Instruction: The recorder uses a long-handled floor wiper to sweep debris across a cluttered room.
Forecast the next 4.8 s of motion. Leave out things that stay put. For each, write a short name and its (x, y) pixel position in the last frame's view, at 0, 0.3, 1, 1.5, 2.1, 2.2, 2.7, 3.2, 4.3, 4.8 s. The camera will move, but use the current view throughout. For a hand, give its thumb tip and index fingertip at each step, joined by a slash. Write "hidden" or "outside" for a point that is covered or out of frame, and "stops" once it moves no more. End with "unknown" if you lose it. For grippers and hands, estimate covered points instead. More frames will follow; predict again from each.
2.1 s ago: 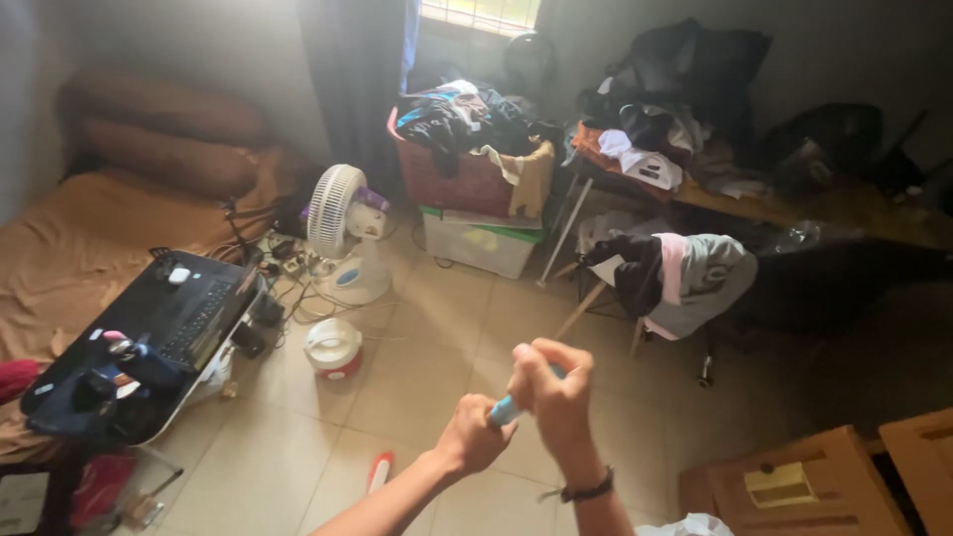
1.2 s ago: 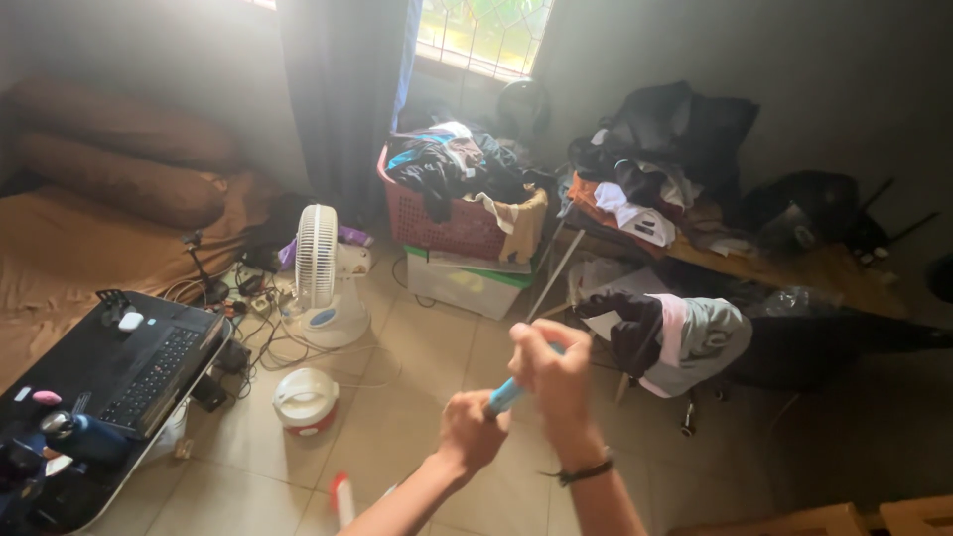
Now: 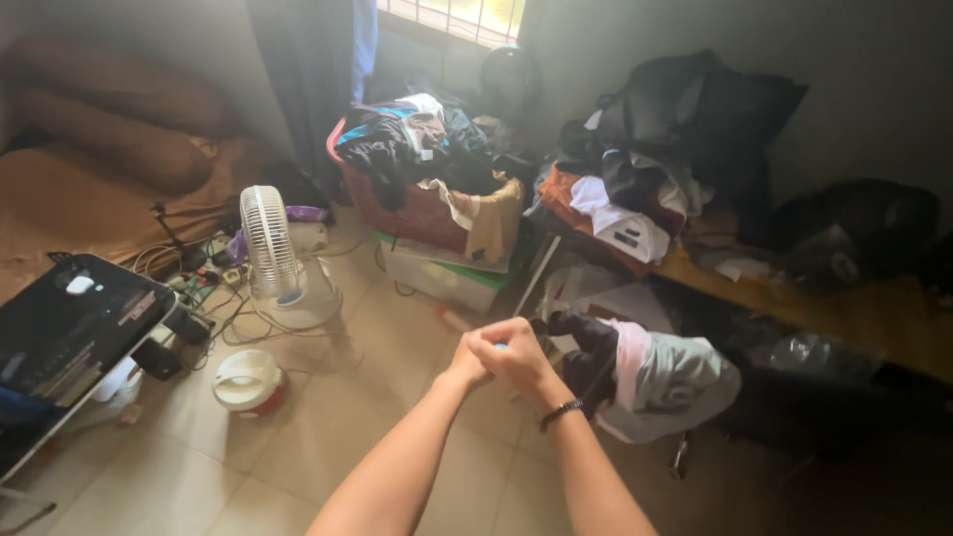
long-handled floor wiper with blue grip and red-white head: (485, 339) (505, 351) (480, 315) (483, 263) (500, 270) (513, 276) (550, 329) (674, 393) (815, 428) (837, 444)
left hand: (507, 349)/(505, 342) (520, 351)/(518, 352) (506, 330)/(497, 333) (518, 281)/(509, 287) (525, 303)/(518, 311) (542, 314)/(532, 321) (584, 358)/(585, 349) (685, 416)/(667, 417) (796, 440)/(783, 440) (825, 490)/(812, 492)
right hand: (476, 343)/(480, 356) (503, 311)/(518, 335) (485, 274)/(503, 299) (490, 187)/(488, 213) (522, 186)/(516, 212) (532, 191)/(527, 226) (566, 269)/(572, 309) (726, 316)/(736, 370) (870, 384)/(853, 419) outside/(941, 416)

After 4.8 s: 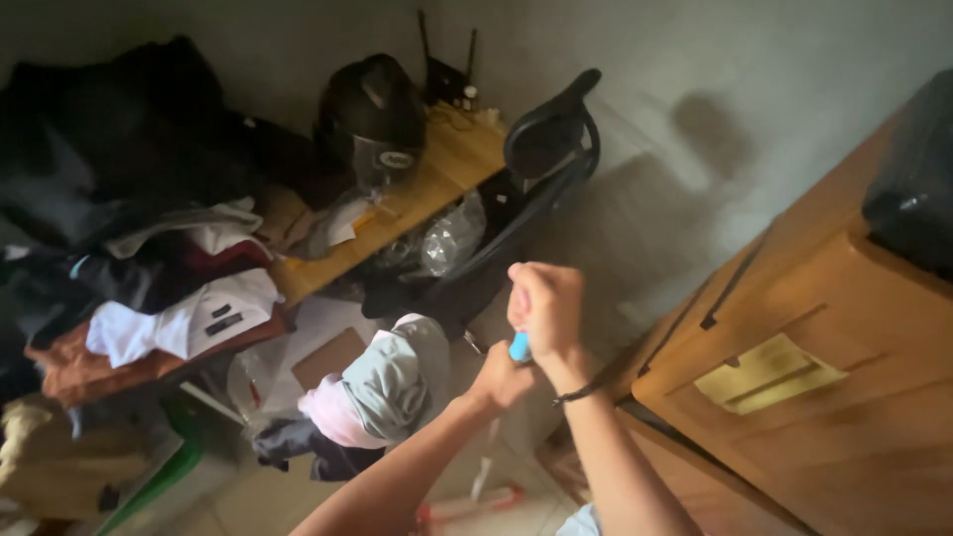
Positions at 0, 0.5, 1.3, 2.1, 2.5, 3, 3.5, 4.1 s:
long-handled floor wiper with blue grip and red-white head: (517, 357) (580, 313) (699, 379) (755, 513) outside outside outside outside
left hand: (542, 368)/(539, 369) (610, 323)/(592, 320) (720, 409)/(705, 401) outside/(730, 535) outside outside outside outside
right hand: (517, 270)/(529, 309) (599, 261)/(607, 303) (764, 361)/(756, 391) (834, 509)/(808, 519) outside outside outside outside

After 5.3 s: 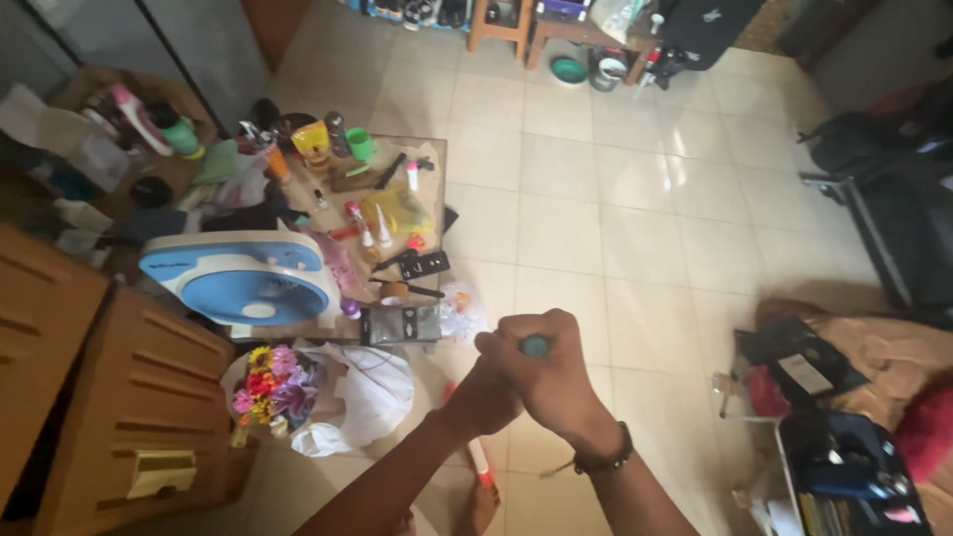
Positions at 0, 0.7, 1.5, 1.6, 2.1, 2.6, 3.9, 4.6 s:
long-handled floor wiper with blue grip and red-white head: (503, 390) (454, 358) (574, 373) (578, 366) (574, 357) (686, 298) outside (947, 394)
left hand: (535, 371)/(545, 351) (474, 363)/(462, 366) (617, 387)/(610, 377) (620, 390)/(615, 376) (589, 352)/(587, 343) (706, 365)/(689, 347) outside outside
right hand: (484, 342)/(508, 378) (462, 313)/(476, 351) (553, 378)/(564, 389) (565, 367)/(576, 377) (588, 295)/(610, 313) (713, 340)/(710, 339) outside outside

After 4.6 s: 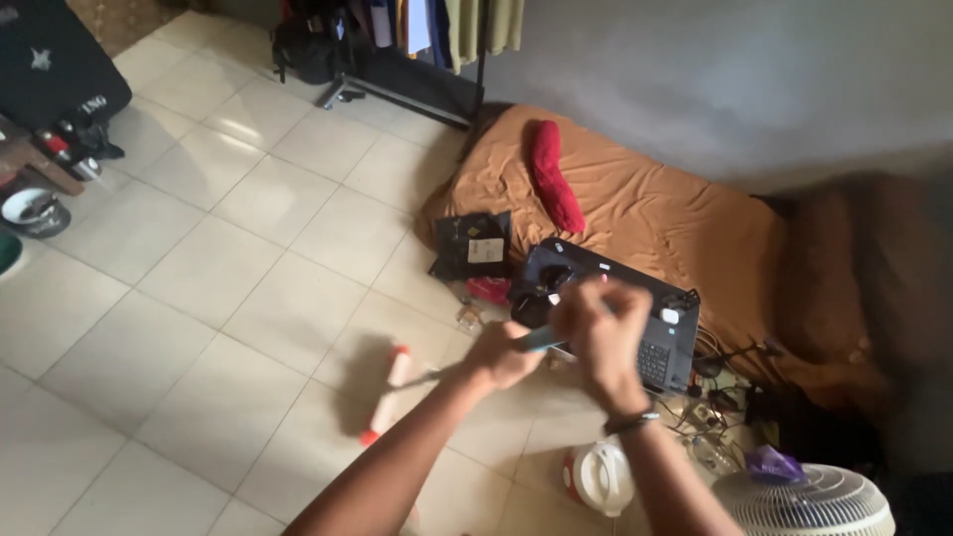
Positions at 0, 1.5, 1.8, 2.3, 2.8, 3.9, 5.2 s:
long-handled floor wiper with blue grip and red-white head: (469, 365) (336, 137) (292, 119) (240, 160) (158, 113) outside (6, 1)
left hand: (544, 344)/(539, 350) (373, 160)/(370, 170) (331, 144)/(324, 153) (267, 190)/(270, 197) (208, 122)/(206, 123) (195, 21)/(189, 20) (55, 28)/(53, 32)
right hand: (576, 284)/(572, 316) (327, 59)/(322, 80) (279, 61)/(285, 80) (180, 92)/(208, 90) (121, 79)/(137, 60) outside outside

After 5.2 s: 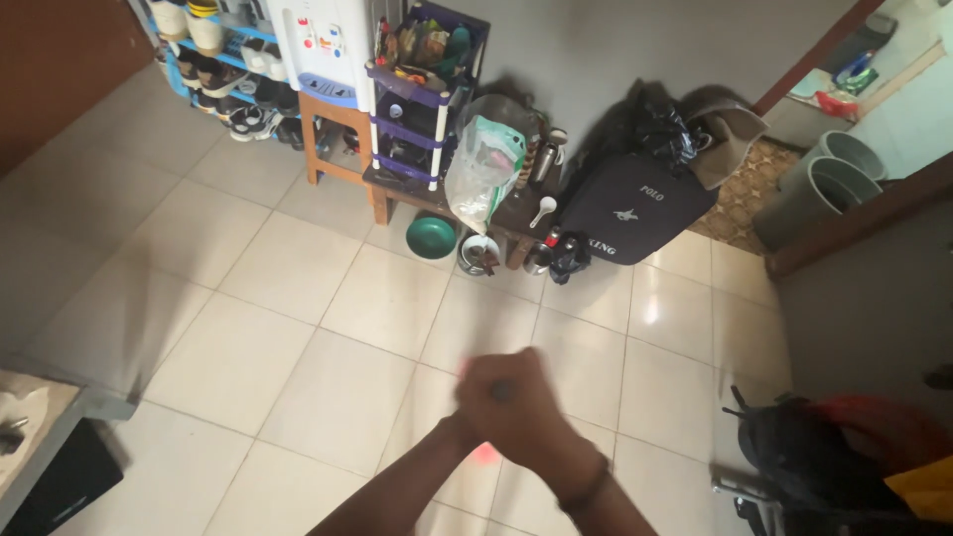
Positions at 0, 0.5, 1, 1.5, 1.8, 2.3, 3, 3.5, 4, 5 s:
long-handled floor wiper with blue grip and red-white head: (497, 399) (520, 380) (597, 319) (647, 293) (643, 250) (706, 296) (693, 465) outside outside (801, 311)
left hand: (522, 404)/(516, 400) (542, 386)/(533, 382) (591, 328)/(604, 331) (636, 314)/(629, 315) (650, 282)/(646, 285) (700, 348)/(674, 333) (654, 505)/(644, 498) outside outside (787, 344)/(790, 349)
right hand: (466, 383)/(478, 406) (532, 338)/(555, 361) (596, 303)/(608, 313) (713, 218)/(720, 246) (655, 220)/(657, 231) (741, 278)/(745, 286) outside/(773, 526) outside outside (883, 298)/(857, 304)

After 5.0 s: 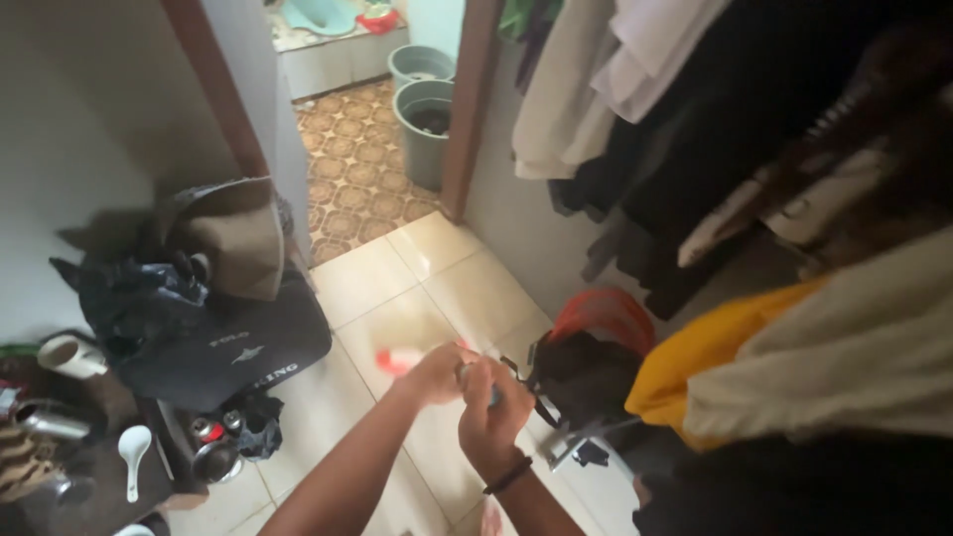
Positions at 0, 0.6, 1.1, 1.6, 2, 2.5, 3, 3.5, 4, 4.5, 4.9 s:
long-handled floor wiper with blue grip and red-white head: (454, 378) (470, 305) (438, 262) (455, 170) (387, 137) (409, 70) (401, 92) (417, 166) (346, 269) outside outside
left hand: (482, 378)/(490, 370) (470, 336)/(469, 330) (467, 261)/(468, 260) (465, 174)/(460, 165) (452, 121)/(452, 115) (447, 95)/(447, 91) (421, 118)/(418, 118) (414, 177)/(412, 173) (354, 311)/(334, 326) outside outside
right hand: (481, 369)/(471, 383) (477, 215)/(507, 235) (433, 261)/(448, 262) (449, 126)/(459, 130) (388, 112)/(401, 102) (402, 99)/(411, 94) (403, 71)/(415, 70) (376, 127)/(389, 130) (249, 322)/(266, 319) outside unknown

